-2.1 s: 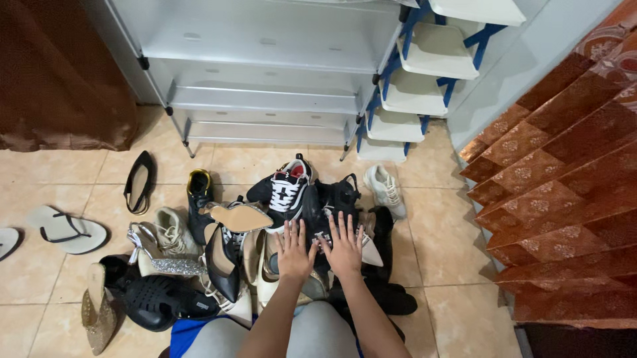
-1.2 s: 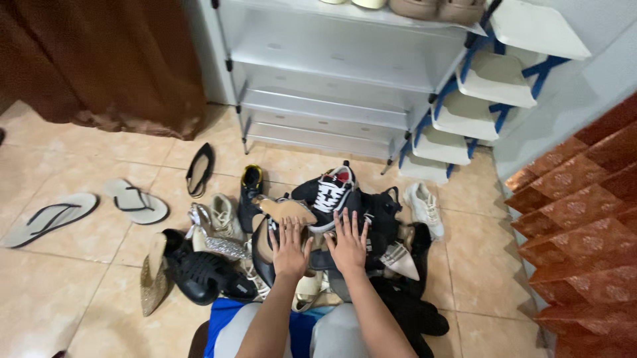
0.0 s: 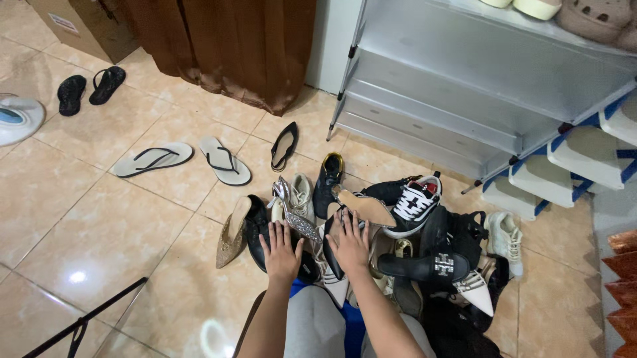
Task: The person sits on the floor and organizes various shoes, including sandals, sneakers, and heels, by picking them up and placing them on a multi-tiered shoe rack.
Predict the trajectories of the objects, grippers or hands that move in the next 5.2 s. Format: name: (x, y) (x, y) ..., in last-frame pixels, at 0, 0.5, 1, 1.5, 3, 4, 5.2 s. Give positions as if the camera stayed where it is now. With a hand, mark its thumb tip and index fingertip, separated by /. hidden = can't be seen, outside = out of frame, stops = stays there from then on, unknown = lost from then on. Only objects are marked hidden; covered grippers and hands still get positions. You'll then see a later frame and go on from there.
cream lace-up running sneaker: (301, 197) (301, 197) (301, 197) (299, 192) (464, 133) (528, 105) (438, 21)
left hand: (302, 240)/(283, 221) (315, 238)/(300, 217) (338, 227)/(325, 206) (317, 210)/(301, 194) (419, 106)/(442, 99) (520, 128)/(513, 70) (421, 82)/(399, 63)
right hand: (328, 236)/(337, 212) (342, 235)/(352, 213) (366, 238)/(378, 218) (341, 234)/(349, 212) (455, 183)/(467, 168) (516, 173)/(476, 141) (431, 84)/(429, 80)

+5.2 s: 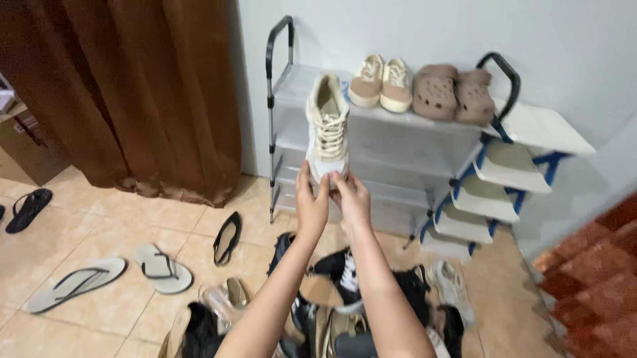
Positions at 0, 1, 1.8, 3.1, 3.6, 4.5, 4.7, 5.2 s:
cream lace-up running sneaker: (327, 129) (338, 82) (339, 77) stops
cream lace-up running sneaker: (452, 291) (452, 291) (452, 291) (452, 291) (452, 291) (452, 291) (446, 294) (453, 262)
left hand: (326, 176)/(306, 162) (326, 102)/(315, 101) (326, 143)/(315, 123) (313, 343)/(299, 315) (385, 307)/(377, 280) (435, 306)/(441, 286) (424, 305)/(432, 295) (436, 271)/(441, 263)
right hand: (336, 175)/(337, 169) (329, 107)/(335, 108) (337, 150)/(348, 133) (370, 354)/(386, 327) (413, 317)/(435, 298) (454, 322)/(467, 318) (455, 322)/(465, 320) (451, 298)/(457, 301)

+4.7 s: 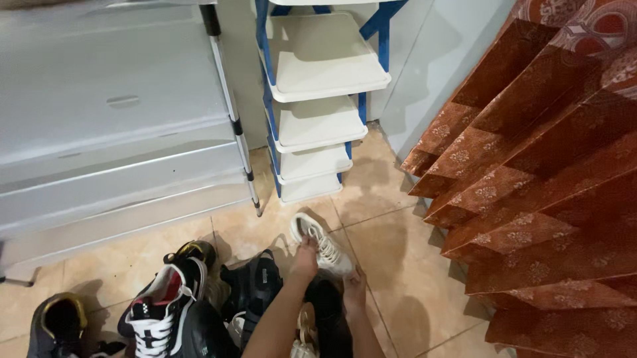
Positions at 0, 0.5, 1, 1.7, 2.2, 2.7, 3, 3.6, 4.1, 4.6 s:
cream lace-up running sneaker: (323, 246) (295, 230) (11, 232) hidden hidden hidden hidden hidden hidden hidden
left hand: (311, 259)/(317, 242) (281, 250)/(286, 234) outside unknown
right hand: (345, 268)/(356, 257) (322, 261)/(335, 253) (167, 258)/(176, 238) unknown

